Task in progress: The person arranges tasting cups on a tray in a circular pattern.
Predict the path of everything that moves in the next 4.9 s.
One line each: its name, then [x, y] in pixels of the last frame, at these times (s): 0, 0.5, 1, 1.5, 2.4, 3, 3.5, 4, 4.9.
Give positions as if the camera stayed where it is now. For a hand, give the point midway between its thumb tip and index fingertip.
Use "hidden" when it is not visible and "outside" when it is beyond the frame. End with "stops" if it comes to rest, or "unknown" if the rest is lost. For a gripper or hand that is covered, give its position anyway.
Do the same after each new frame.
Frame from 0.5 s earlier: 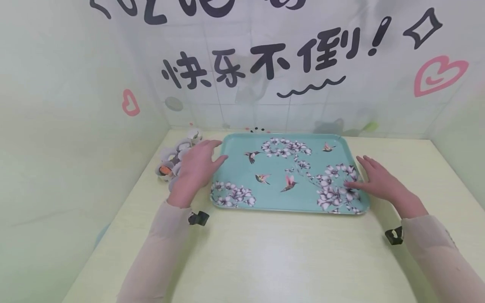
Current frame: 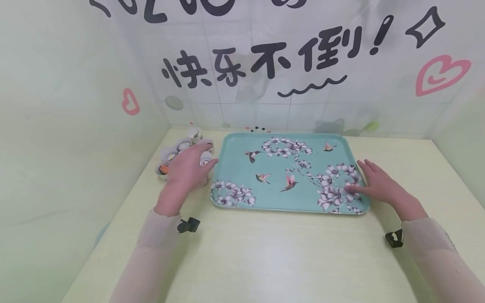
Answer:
left hand: [208, 152] [193, 156] [176, 161] [163, 165] [145, 177] [152, 183] [160, 185] [166, 185] [172, 183]
right hand: [345, 175] [344, 177] [342, 179] [340, 180] [340, 184] [338, 184] stops

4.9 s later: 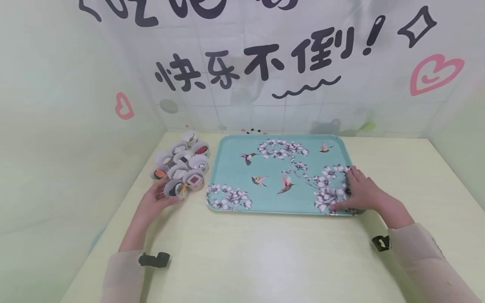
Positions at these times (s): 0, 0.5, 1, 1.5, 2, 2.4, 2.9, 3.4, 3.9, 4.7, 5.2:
paper cup with black and orange sushi: [175, 190] [174, 190] [174, 190] [175, 190] [177, 189] [178, 189] [184, 185] [191, 182] [199, 180] [220, 176] [231, 166]
left hand: [167, 187] [169, 187] [168, 186] [168, 185] [170, 184] [170, 184] [176, 183] [185, 181] [192, 179] [215, 174] [226, 165]

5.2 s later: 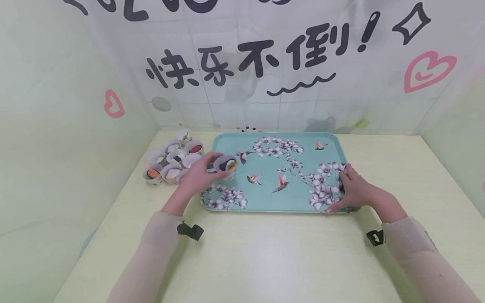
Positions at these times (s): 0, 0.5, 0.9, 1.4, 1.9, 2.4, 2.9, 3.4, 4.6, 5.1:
paper cup with black and orange sushi: [226, 165] [241, 155] [253, 143] [265, 135] [266, 134] [271, 135] stops
left hand: [220, 164] [235, 153] [247, 141] [259, 132] [259, 132] [264, 132] [265, 133] [265, 132] [258, 134] [258, 134]

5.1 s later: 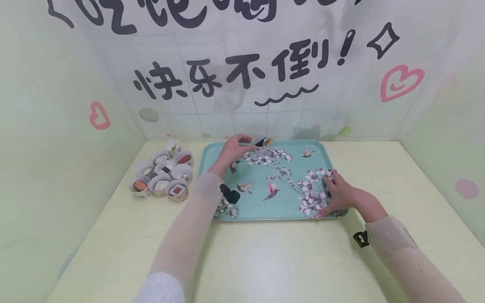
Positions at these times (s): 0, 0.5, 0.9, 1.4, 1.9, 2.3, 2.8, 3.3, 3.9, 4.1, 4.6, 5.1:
left hand: [247, 143] [247, 141] [245, 143] [229, 151] [199, 156] [179, 167] [162, 185] [160, 194] [162, 193] [162, 193] [165, 193] [169, 193]

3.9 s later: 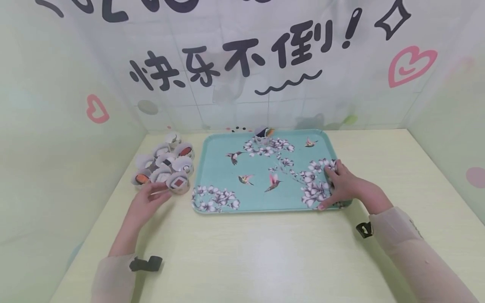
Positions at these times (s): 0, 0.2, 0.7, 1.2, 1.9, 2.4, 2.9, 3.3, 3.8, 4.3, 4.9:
paper cup with red-centered square sushi: [178, 183] [178, 183] [178, 182] [182, 183] [183, 182] [182, 179] [185, 174] [193, 171] [203, 164] [216, 156] [228, 151]
left hand: [162, 187] [162, 187] [165, 187] [170, 187] [177, 182] [175, 179] [178, 173] [187, 169] [198, 161] [211, 153] [223, 148]

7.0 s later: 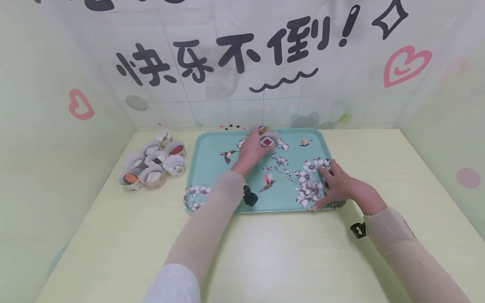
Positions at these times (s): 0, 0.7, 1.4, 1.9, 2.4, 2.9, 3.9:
left hand: [261, 140] [261, 142] [258, 138] [259, 138] [259, 136] [256, 137] [237, 142]

